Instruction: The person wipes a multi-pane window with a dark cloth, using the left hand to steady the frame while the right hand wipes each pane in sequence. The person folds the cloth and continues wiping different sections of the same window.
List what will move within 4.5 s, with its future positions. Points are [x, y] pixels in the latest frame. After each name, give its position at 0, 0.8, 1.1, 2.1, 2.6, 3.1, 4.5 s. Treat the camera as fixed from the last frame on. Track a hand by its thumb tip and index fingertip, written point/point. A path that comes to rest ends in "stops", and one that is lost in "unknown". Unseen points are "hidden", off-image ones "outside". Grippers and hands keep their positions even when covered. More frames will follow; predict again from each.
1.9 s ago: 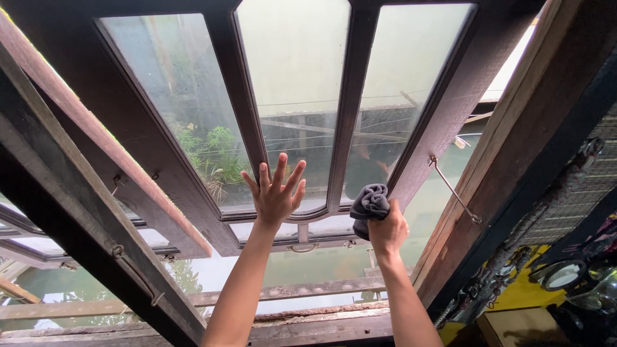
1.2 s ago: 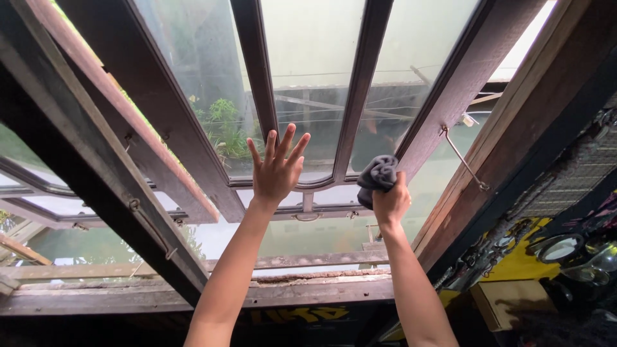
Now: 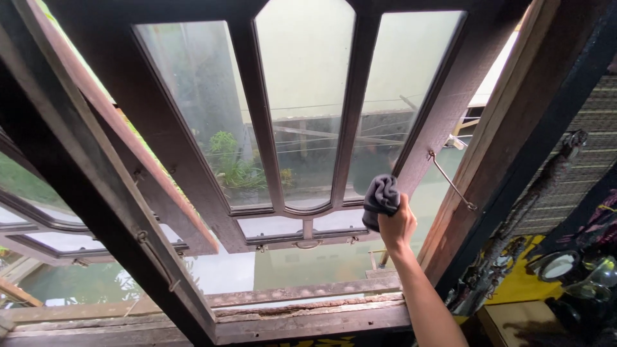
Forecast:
dark gray cloth: [381, 200] [374, 168] [360, 199] [358, 159] [369, 127] [397, 73] [380, 102]
left hand: [327, 299]/[333, 279] [310, 160]/[320, 141] stops
right hand: [385, 208]/[394, 201] [378, 175]/[389, 163] [374, 205]/[373, 190] [372, 175]/[376, 148] [380, 151]/[389, 124] [402, 107]/[424, 55] [393, 112]/[388, 80]

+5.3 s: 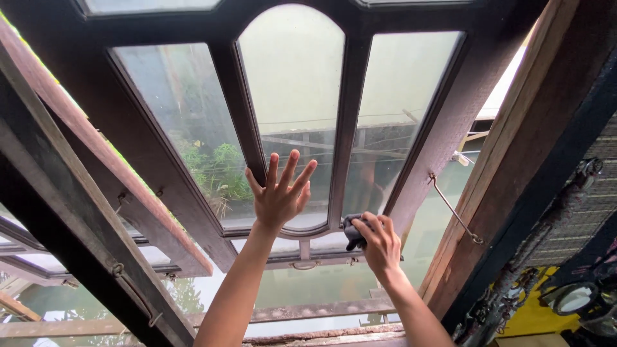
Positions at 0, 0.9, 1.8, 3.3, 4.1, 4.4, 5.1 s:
dark gray cloth: [355, 231] [427, 78] [375, 200] [382, 84] [361, 200] [353, 235] [404, 83]
right hand: [362, 234]/[356, 222] [450, 107]/[461, 50] [389, 212]/[390, 200] [401, 96]/[394, 53] [371, 209]/[365, 190] [363, 244]/[354, 227] [423, 99]/[429, 60]

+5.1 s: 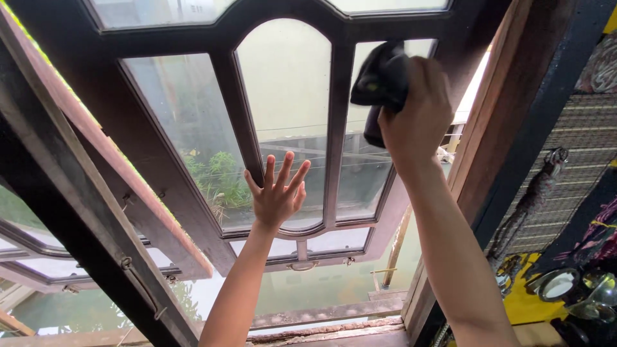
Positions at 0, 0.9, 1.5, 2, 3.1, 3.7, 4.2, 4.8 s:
dark gray cloth: [382, 85] [348, 207] [390, 112] [401, 81] [363, 229] [399, 80] [369, 206] [395, 99]
right hand: [399, 98]/[402, 63] [357, 212]/[351, 197] [403, 125]/[398, 96] [420, 91]/[420, 57] [371, 233]/[373, 219] [418, 90]/[425, 71] [378, 215]/[382, 201] [412, 117]/[416, 84]

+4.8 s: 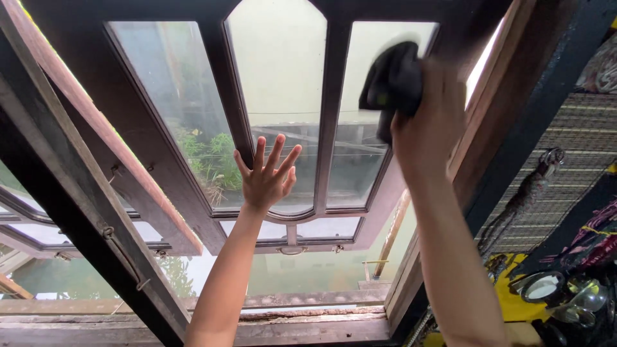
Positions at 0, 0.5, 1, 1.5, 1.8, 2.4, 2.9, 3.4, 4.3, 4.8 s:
dark gray cloth: [391, 85] [353, 153] [342, 206] [369, 60] [366, 66] [335, 216] [404, 65] [364, 79] [367, 151] [360, 85]
right hand: [408, 105]/[414, 70] [368, 169]/[366, 146] [353, 215]/[350, 199] [388, 52]/[387, 29] [378, 78]/[374, 46] [341, 220]/[337, 208] [420, 84]/[424, 42] [374, 79]/[369, 54] [373, 148]/[373, 138] [372, 80]/[366, 64]

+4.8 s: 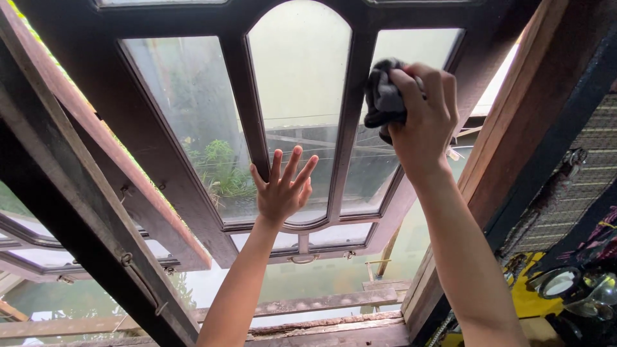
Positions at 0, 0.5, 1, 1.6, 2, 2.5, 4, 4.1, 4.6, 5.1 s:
dark gray cloth: [386, 96] [361, 212] [435, 90] [397, 74] [366, 174] [353, 226] [365, 227] [362, 240] [341, 305] [305, 309]
left hand: [306, 174]/[316, 157] [305, 178]/[318, 159] [305, 177]/[318, 159] [328, 47]/outside [329, 62]/[325, 7] [323, 90]/[330, 50] [307, 160]/[318, 140] [305, 193]/[314, 174] [333, 305]/[328, 265] [296, 297]/[294, 280]
right hand: [397, 91]/[393, 76] [368, 215]/[365, 207] [440, 113]/[459, 91] [403, 64]/[411, 50] [368, 163]/[372, 159] [361, 226]/[356, 216] [371, 233]/[372, 219] [366, 240]/[369, 224] [331, 305]/[343, 284] [318, 322]/[319, 309]

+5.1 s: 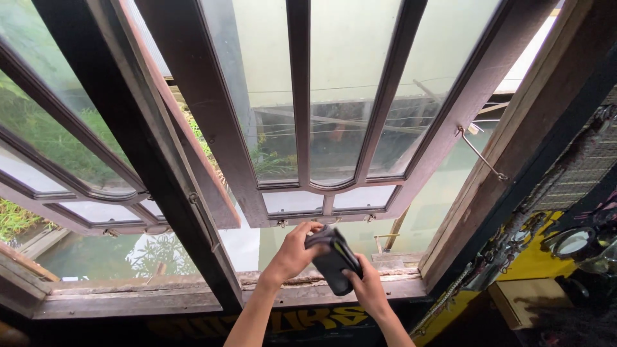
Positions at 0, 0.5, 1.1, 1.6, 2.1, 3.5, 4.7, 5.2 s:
dark gray cloth: [335, 258] [342, 264] [377, 173] [382, 161] [384, 151] [434, 46] [381, 208] [364, 222]
left hand: [329, 245]/[325, 232] [352, 251]/[347, 238] [316, 164]/[303, 140] [311, 163]/[302, 141] [310, 162]/[302, 141] [310, 164]/[305, 140] [360, 201]/[347, 176] [351, 208]/[335, 206]
right hand: [345, 271]/[345, 261] [339, 269]/[347, 252] [378, 173]/[392, 173] [381, 163]/[392, 159] [387, 157]/[396, 144] [437, 67]/[465, 39] [365, 214]/[374, 198] [378, 234]/[380, 220]

